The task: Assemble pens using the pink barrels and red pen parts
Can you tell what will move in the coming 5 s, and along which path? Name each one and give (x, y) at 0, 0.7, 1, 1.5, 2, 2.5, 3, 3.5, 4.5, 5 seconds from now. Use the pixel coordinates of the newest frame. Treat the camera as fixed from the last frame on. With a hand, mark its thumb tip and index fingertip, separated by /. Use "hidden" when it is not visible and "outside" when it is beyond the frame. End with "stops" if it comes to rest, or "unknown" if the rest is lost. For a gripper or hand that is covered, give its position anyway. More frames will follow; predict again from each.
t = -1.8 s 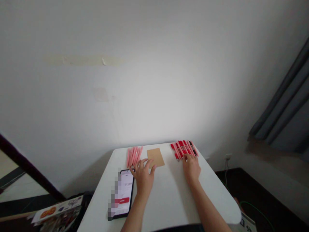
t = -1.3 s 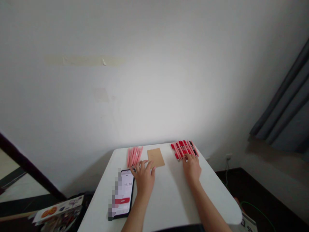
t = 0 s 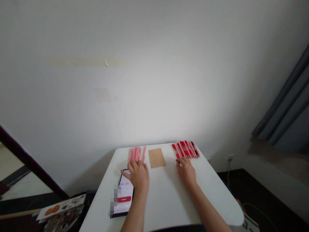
pink pen barrel with red end: (144, 153) (146, 153) (159, 153) (167, 165) stops
pink pen tip section: (143, 160) (146, 161) (154, 161) (160, 166) stops
left hand: (143, 165)/(141, 164) (145, 163)/(145, 163) (151, 163)/(152, 165) (158, 165)/(158, 167) (159, 166)/(160, 166) (158, 167)/(159, 171) (158, 166)/(159, 168) (159, 167)/(159, 165) (160, 167)/(159, 167) (159, 166)/(159, 171)
right hand: (179, 162)/(176, 161) (179, 162)/(176, 161) (176, 162)/(174, 154) (172, 164)/(170, 163) stops

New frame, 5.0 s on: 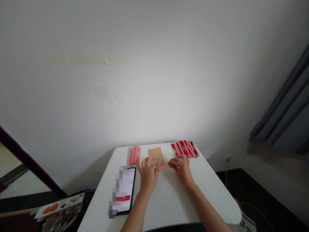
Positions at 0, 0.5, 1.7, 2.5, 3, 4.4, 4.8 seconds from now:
pink pen barrel with red end: (167, 166) (166, 166) (173, 163) (169, 167) stops
pink pen tip section: (160, 167) (160, 167) (153, 164) (153, 164) (154, 164) hidden (152, 165)
left hand: (158, 165)/(158, 171) (160, 167)/(159, 167) (152, 166)/(149, 166) (164, 171)/(163, 169) (163, 170)/(163, 169) (165, 173)/(164, 170) (160, 168)/(159, 166)

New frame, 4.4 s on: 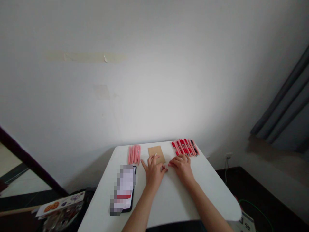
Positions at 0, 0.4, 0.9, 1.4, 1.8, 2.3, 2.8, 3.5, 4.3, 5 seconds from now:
pink pen tip section: hidden (153, 163) (153, 163) (156, 164) (160, 165) (156, 163) (154, 162) (149, 163) (152, 164) (154, 168)
white pen refill: (155, 157) (155, 157) (155, 157) (163, 160) (165, 163) (165, 161) stops
left hand: (166, 171)/(165, 169) (161, 166)/(160, 164) (153, 164)/(152, 164) (158, 163)/(157, 164) (160, 165)/(159, 164) (156, 164)/(155, 162) (155, 161)/(152, 162) (149, 163)/(147, 164) (154, 165)/(154, 165) (154, 168)/(153, 166)

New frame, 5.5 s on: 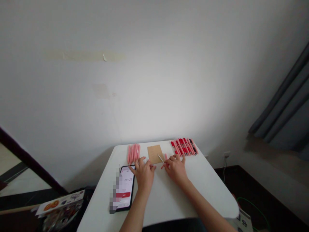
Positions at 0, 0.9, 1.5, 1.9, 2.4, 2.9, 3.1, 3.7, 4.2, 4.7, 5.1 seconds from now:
left hand: (153, 167)/(151, 164) (149, 163)/(148, 160) (152, 170)/(149, 161) (152, 170)/(149, 162) (152, 170)/(149, 162) (151, 170)/(148, 162) (152, 170)/(149, 162) (159, 169)/(160, 166) (163, 168)/(163, 166) (161, 165)/(161, 166) (158, 163)/(157, 163)
right hand: (166, 164)/(165, 164) (174, 165)/(170, 164) (170, 169)/(170, 167) (166, 169)/(167, 169) (164, 167)/(165, 168) (160, 169)/(161, 171) (162, 168)/(164, 169) (167, 168)/(165, 167) stops

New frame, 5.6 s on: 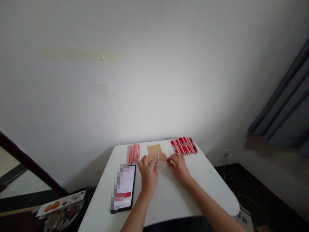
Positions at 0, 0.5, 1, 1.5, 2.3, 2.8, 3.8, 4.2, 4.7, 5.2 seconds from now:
right hand: (169, 162)/(167, 162) (169, 161)/(167, 162) (168, 161)/(167, 162) (165, 165)/(164, 165) (166, 163)/(167, 164) (172, 162)/(165, 161) (168, 162)/(166, 161) (167, 163)/(163, 163) (171, 158)/(169, 157) (172, 157)/(170, 156)

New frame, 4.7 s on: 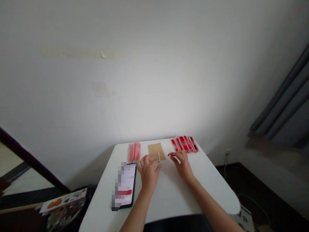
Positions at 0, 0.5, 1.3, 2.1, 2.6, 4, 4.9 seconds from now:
white pen refill: (159, 157) (159, 158) (163, 160) (164, 166) (167, 168) (168, 172) (166, 164)
left hand: (160, 165)/(160, 162) (159, 167)/(157, 166) (159, 164)/(160, 164) (161, 165)/(162, 164) (164, 167)/(164, 166) (166, 171)/(169, 167) (162, 165)/(163, 165)
right hand: (172, 157)/(169, 156) (173, 156)/(171, 154) (170, 157)/(169, 155) (168, 158)/(167, 158) (166, 161)/(165, 160) (173, 158)/(172, 158) (174, 158)/(172, 157)

